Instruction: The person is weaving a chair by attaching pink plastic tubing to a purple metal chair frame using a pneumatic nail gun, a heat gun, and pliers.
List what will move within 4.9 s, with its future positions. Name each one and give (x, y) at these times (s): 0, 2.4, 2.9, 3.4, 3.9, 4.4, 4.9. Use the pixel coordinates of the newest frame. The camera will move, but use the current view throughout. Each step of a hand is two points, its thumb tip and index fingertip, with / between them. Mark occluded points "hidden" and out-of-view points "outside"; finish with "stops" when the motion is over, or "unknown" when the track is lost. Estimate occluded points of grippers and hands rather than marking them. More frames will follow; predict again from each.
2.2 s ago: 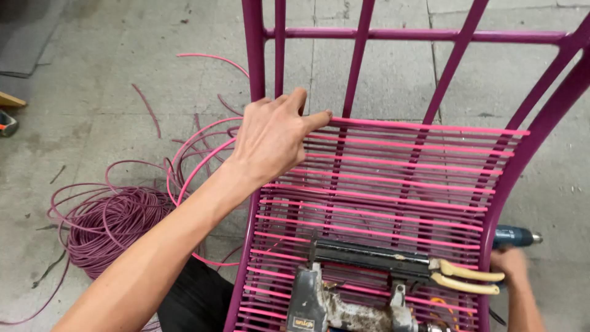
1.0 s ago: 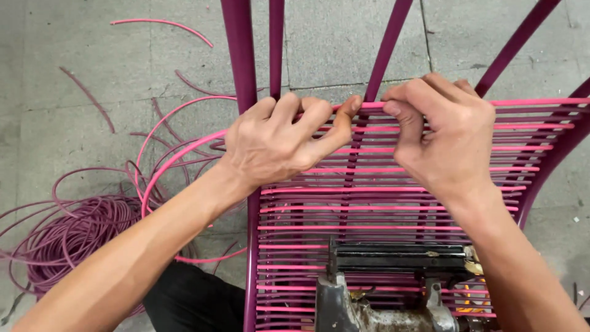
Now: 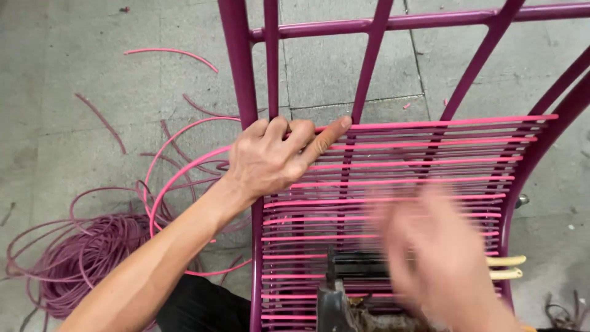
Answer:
grey pneumatic nail gun: (360, 297) hidden hidden hidden (368, 277) (371, 294) (361, 305)
long pink plastic tubing: (224, 149) (225, 150) (226, 149) (223, 150) (222, 152) (231, 149) (230, 163)
long purple plastic tubing: (217, 163) (214, 162) (216, 159) (213, 162) (212, 170) (225, 172) (224, 183)
left hand: (308, 131)/(347, 112) (300, 134)/(327, 108) (303, 135)/(330, 107) (299, 134)/(328, 105) (299, 136)/(331, 113) (312, 138)/(321, 124) (311, 132)/(323, 119)

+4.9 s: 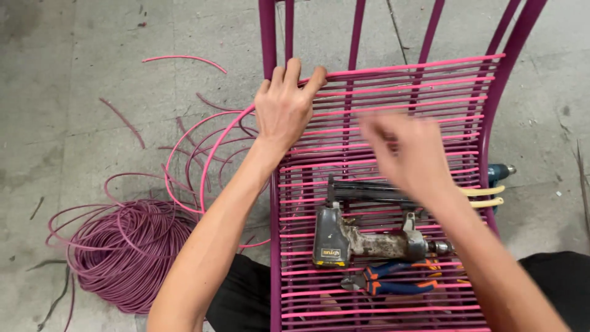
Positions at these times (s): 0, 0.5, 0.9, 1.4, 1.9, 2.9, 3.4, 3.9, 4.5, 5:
long pink plastic tubing: (249, 110) (272, 88) (285, 80) (251, 87) (258, 87) (205, 120) (205, 114) (207, 113) (207, 115) (207, 123)
long purple plastic tubing: (244, 127) (210, 127) (205, 121) (240, 95) (253, 94) (200, 112) (201, 122) (201, 124) (204, 131) (200, 140)
left hand: (311, 83)/(320, 68) (274, 97)/(291, 72) (280, 87)/(285, 62) (221, 106)/(223, 96) (226, 105)/(232, 93) (278, 95)/(287, 86) (279, 93)/(286, 92) (279, 97)/(285, 91) (276, 104)/(285, 92) (276, 100)/(286, 83)
right hand: (362, 135)/(358, 125) (328, 76)/(320, 72) (319, 78)/(310, 75) (273, 82)/(299, 67) (285, 86)/(291, 78) (319, 82)/(308, 79) (314, 83)/(310, 85) (322, 90)/(312, 88) (379, 255)/(354, 218) (325, 107)/(316, 88)

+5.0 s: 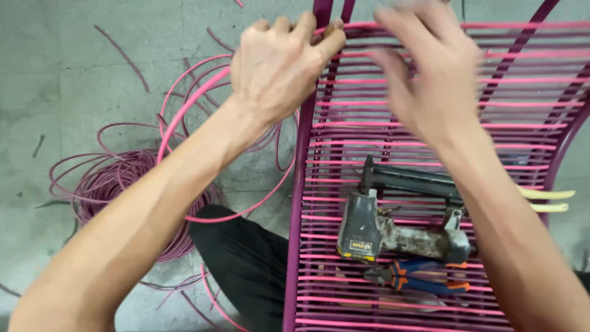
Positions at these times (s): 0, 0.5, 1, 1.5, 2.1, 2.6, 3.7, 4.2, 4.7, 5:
long pink plastic tubing: (223, 74) (252, 58) (244, 19) (334, 9) (313, 16) (262, 38) (206, 39) (188, 75) (213, 55) (212, 57)
long purple plastic tubing: (214, 97) (244, 47) (311, 30) (237, 47) (313, 30) (272, 52) (200, 50) (250, 119) (208, 72) (205, 74)
left hand: (317, 47)/(334, 22) (307, 55)/(306, 45) (276, 21)/outside outside outside (297, 50)/(297, 68) (315, 64)/(334, 37) (290, 30)/(295, 42) (311, 50)/(337, 29) (300, 69)/(329, 37)
right hand: (390, 62)/(387, 31) (359, 16)/(352, 14) (367, 9)/(354, 6) (358, 12)/(348, 6) (352, 16)/(347, 12) (358, 18)/(348, 19) (380, 40)/(382, 56) unknown

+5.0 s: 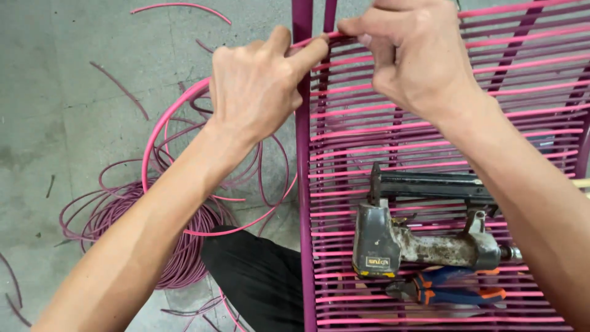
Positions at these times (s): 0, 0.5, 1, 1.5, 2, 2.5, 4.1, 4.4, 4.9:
grey pneumatic nail gun: (419, 232) (419, 232) (419, 232) (425, 225) (373, 142) (392, 126) (409, 170) stops
long pink plastic tubing: (203, 86) (204, 87) (205, 86) (206, 87) (202, 97) (198, 107) (201, 108) (198, 109) (203, 109)
long purple plastic tubing: (198, 104) (203, 102) (204, 100) (202, 103) (196, 118) (184, 113) (184, 111) (175, 110) (179, 107)
left hand: (295, 81)/(320, 45) (294, 70)/(324, 41) (294, 72)/(324, 43) (296, 85)/(324, 43) (293, 88)/(310, 54) (288, 85)/(300, 62) (291, 85)/(301, 59) (289, 84)/(295, 63) (292, 85)/(297, 67)
right hand: (379, 33)/(352, 28) (481, 186)/(478, 159) (427, 292)/(409, 226) (425, 265)/(408, 191) (376, 181)/(382, 133) (369, 177)/(385, 126) (451, 203)/(442, 175) (466, 186)/(444, 167) unknown

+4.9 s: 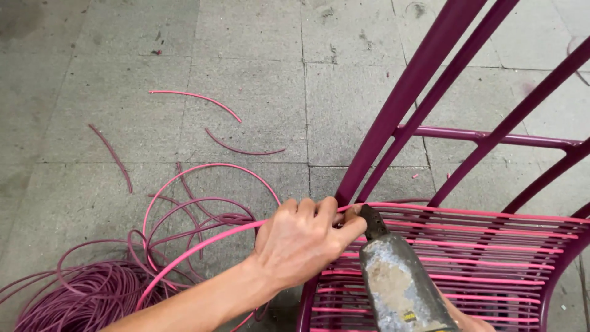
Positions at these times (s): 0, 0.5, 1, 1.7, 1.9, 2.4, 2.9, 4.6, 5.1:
grey pneumatic nail gun: (398, 283) (398, 281) (398, 279) (388, 278) (371, 269) outside outside outside outside
cream-handled cutters: outside outside outside outside outside outside outside (496, 326) (509, 320)
long pink plastic tubing: (254, 225) (256, 225) (257, 223) (256, 224) (259, 218) (269, 225) (277, 224) hidden hidden
long purple plastic tubing: (232, 219) (235, 218) (236, 217) (239, 217) (242, 208) (259, 248) (262, 248) hidden hidden
left hand: (338, 226)/(347, 214) (338, 225)/(349, 213) (341, 224)/(349, 212) (340, 225)/(352, 211) (338, 223)/(353, 209) (339, 216)/(358, 202) (350, 204)/(367, 199) unknown

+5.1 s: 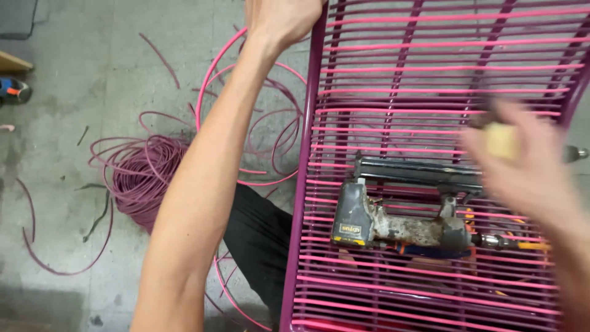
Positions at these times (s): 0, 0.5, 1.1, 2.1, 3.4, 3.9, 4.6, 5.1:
cream-handled cutters: (500, 134) (338, 71) (337, 58) (361, 92) (333, 66) (343, 64) (388, 114) (400, 117)
long pink plastic tubing: hidden (238, 44) (239, 42) (240, 45) (239, 46) (221, 55) (280, 76) (261, 82)
long purple plastic tubing: hidden outside (343, 9) outside (341, 6) outside outside (308, 8)
right hand: (466, 134)/(474, 138) (326, 44)/(327, 64) (324, 35)/(328, 46) (352, 67)/(329, 61) (320, 31)/(322, 55) (330, 31)/(338, 81) (369, 109)/(381, 111) (386, 133)/(402, 109)

